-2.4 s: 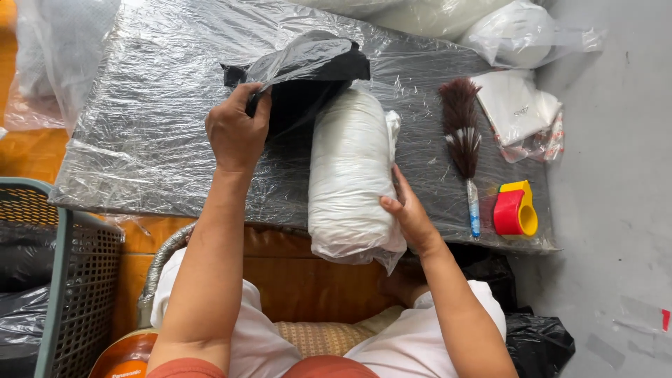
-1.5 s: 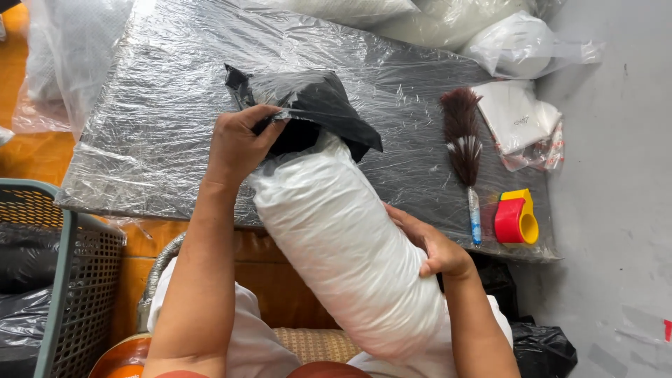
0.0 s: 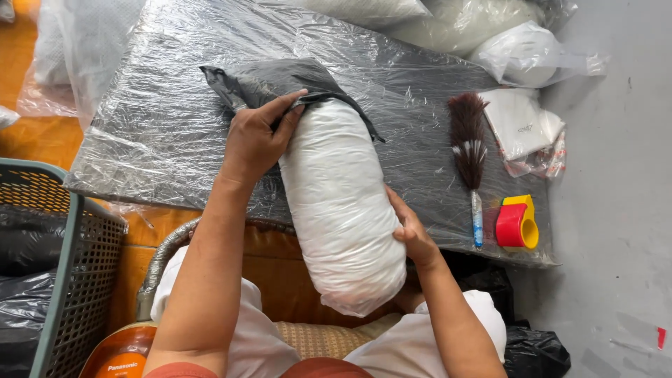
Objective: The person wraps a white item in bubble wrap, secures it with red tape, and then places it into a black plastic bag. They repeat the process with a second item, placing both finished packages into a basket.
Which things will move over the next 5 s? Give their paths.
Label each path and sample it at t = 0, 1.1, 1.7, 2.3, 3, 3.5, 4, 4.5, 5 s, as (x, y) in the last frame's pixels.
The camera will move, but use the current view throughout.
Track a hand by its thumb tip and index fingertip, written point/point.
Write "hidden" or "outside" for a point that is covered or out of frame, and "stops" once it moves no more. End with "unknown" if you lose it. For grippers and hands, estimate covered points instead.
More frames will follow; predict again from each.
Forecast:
white plastic-wrapped bundle: (340, 205) (383, 193) (385, 201) (399, 219) (390, 214) (385, 217) (375, 222) (375, 217) (389, 178)
black plastic bag: (289, 86) (409, 68) (415, 73) (431, 93) (438, 95) (426, 108) (413, 115) (395, 117) (380, 96)
left hand: (298, 110)/(306, 95) (321, 160)/(298, 93) (357, 156)/(331, 102) (358, 193)/(343, 123) (371, 177)/(355, 105) (354, 172)/(340, 125) (370, 199)/(338, 120) (361, 184)/(333, 137) (358, 142)/(321, 137)
right hand: (403, 232)/(387, 180) (361, 222)/(435, 173) (443, 180)/(446, 161) (409, 189)/(434, 160) (469, 151)/(451, 132) (481, 154)/(445, 135) (387, 200)/(410, 163) (389, 187)/(405, 163) (397, 163)/(406, 148)

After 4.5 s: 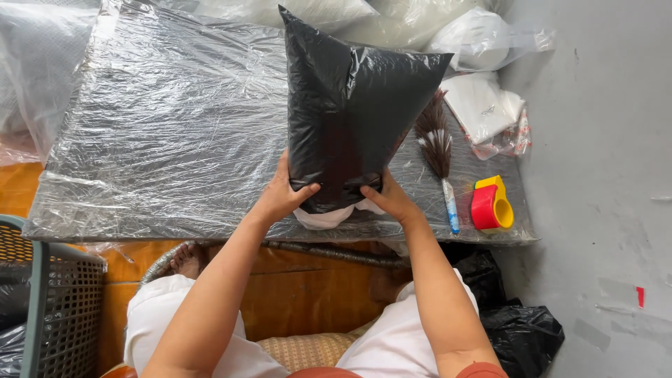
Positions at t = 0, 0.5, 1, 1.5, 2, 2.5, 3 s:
white plastic-wrapped bundle: (328, 216) (335, 180) (335, 183) (343, 193) stops
black plastic bag: (349, 116) (330, 97) (327, 110) (327, 113) (327, 114) (328, 116) (325, 120)
left hand: (324, 186)/(291, 143) (313, 145)/(282, 146) (335, 178)/(290, 136) (332, 175)/(317, 167) (333, 175)/(317, 171) (336, 175)/(318, 171) (307, 158)/(281, 162)
right hand: (352, 185)/(369, 159) (357, 160)/(366, 144) (349, 165)/(368, 158) (363, 163)/(368, 171) (352, 168)/(362, 149) (373, 185)/(366, 171) (372, 166)/(368, 159)

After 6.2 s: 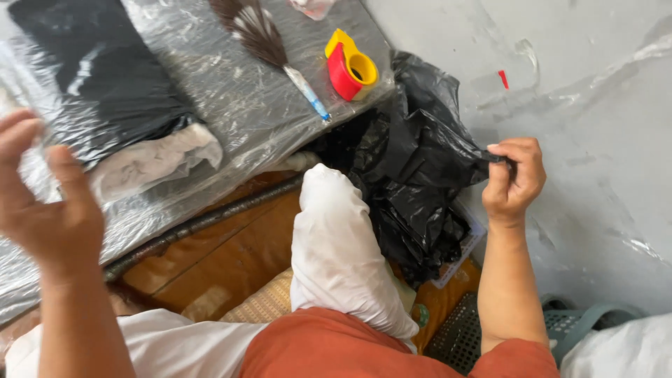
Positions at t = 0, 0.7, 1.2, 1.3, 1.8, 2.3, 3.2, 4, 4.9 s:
black plastic bag: (103, 79) (103, 79) (103, 79) (103, 79) (103, 79) (103, 79) (103, 79) (56, 47) (42, 40)
black plastic bag: (430, 147) (182, 249) (164, 318) (182, 307) (193, 283) (204, 249) (189, 192) (169, 181) (163, 180)
left hand: (80, 147)/(64, 126) (99, 225)/(95, 216) (96, 244)/(105, 246) (107, 247)/(116, 249) (83, 218)/(96, 218) (65, 179)/(82, 179) (77, 149)/(90, 177) (66, 162)/(74, 166) (48, 143)/(65, 151)
right hand: (499, 157)/(491, 151) (236, 189)/(240, 182) (171, 225)/(129, 188) (190, 215)/(178, 206) (259, 172)/(277, 176) (239, 121)/(228, 128) (180, 97)/(189, 112) (167, 89)/(162, 104) (153, 69)/(134, 90)

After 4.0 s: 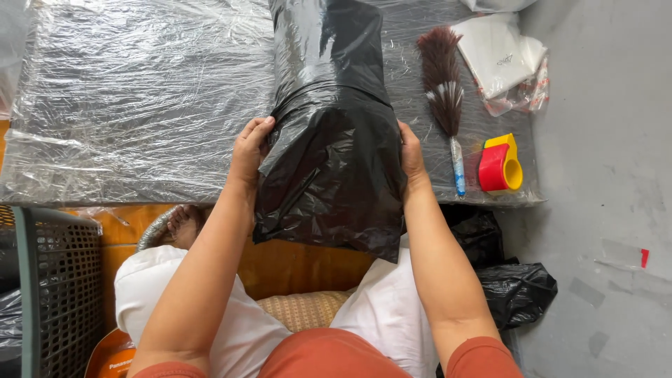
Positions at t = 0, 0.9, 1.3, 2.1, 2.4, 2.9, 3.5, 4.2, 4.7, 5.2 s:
black plastic bag: (329, 47) (327, 40) (325, 41) (329, 22) (329, 26) (334, 52) (327, 69) (326, 63) (326, 50) (328, 55)
black plastic bag: (331, 176) (331, 174) (329, 177) (333, 157) (334, 160) (344, 192) (329, 201) (327, 199) (328, 182) (330, 192)
left hand: (272, 120)/(274, 126) (275, 103)/(278, 113) (271, 102)/(278, 115) (281, 100)/(287, 100) (282, 95)/(287, 96) (288, 115)/(289, 111) (268, 132)/(269, 119) (298, 125)/(292, 125) (293, 105)/(272, 118) (277, 113)/(275, 119)
right hand: (387, 117)/(373, 123) (394, 101)/(368, 106) (392, 98)/(360, 104) (404, 125)/(397, 129) (403, 128)/(396, 130) (398, 128)/(394, 129) (388, 130)/(392, 124) (368, 118)/(370, 117) (378, 100)/(378, 108) (384, 115)/(383, 115)

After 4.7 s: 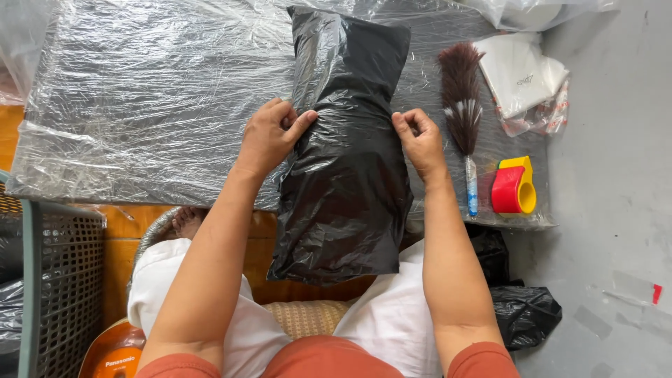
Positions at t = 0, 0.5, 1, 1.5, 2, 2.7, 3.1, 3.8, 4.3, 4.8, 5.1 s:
black plastic bag: (350, 61) (351, 64) (353, 100) (356, 135) (355, 128) (297, 71) (356, 83) (361, 92) (359, 87) (360, 83) (357, 81)
black plastic bag: (342, 194) (342, 203) (383, 172) (430, 77) (428, 62) (383, 145) (344, 222) (331, 227) (337, 219) (337, 219) (339, 213)
left hand: (314, 116)/(291, 126) (296, 121)/(293, 126) (292, 84)/(294, 96) (307, 67)/(311, 75) (312, 79)/(312, 87) (287, 100)/(287, 108) (296, 139)/(293, 144) (305, 146)/(304, 135) (310, 118)/(307, 118) (318, 116)/(318, 112) (310, 114)/(297, 120)
right hand: (398, 114)/(398, 122) (402, 129)/(401, 129) (422, 113)/(417, 117) (434, 108)/(428, 114) (441, 100)/(435, 107) (421, 124)/(416, 125) (406, 150)/(398, 145) (385, 154)/(387, 144) (395, 134)/(397, 132) (391, 128)/(395, 124) (383, 124)/(391, 130)

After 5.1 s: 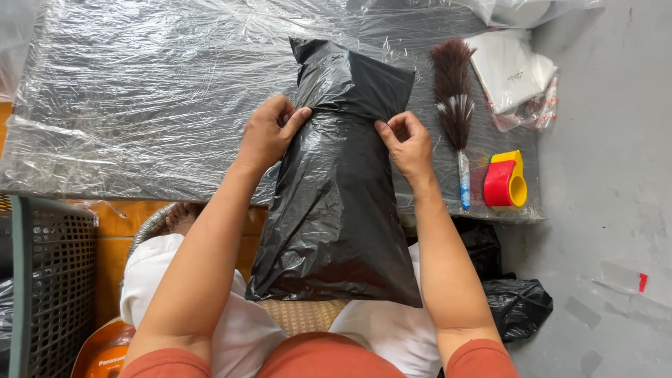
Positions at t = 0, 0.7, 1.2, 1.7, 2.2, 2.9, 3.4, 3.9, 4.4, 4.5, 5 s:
black plastic bag: (353, 80) (353, 77) (347, 170) (348, 155) (339, 157) (336, 168) (331, 121) (326, 72) (333, 96) stops
black plastic bag: (336, 210) (338, 205) (379, 57) (369, 50) (362, 53) (373, 63) (374, 65) (347, 192) (340, 212) stops
left hand: (306, 112)/(293, 118) (284, 112)/(283, 110) (275, 91)/(276, 96) (283, 111)/(288, 125) (287, 126)/(277, 130) (282, 128)/(281, 135) (292, 138)/(286, 122) (275, 130)/(275, 129) (273, 143)/(277, 132) (283, 143)/(286, 135) (301, 148)/(299, 137)
right hand: (378, 122)/(386, 128) (394, 134)/(395, 133) (391, 106)/(392, 106) (398, 108)/(394, 115) (395, 116)/(388, 118) (393, 127)/(389, 133) (385, 133)/(381, 133) (377, 135)/(379, 121) (390, 143)/(398, 133) (382, 147)/(385, 133) (364, 146)/(370, 144)

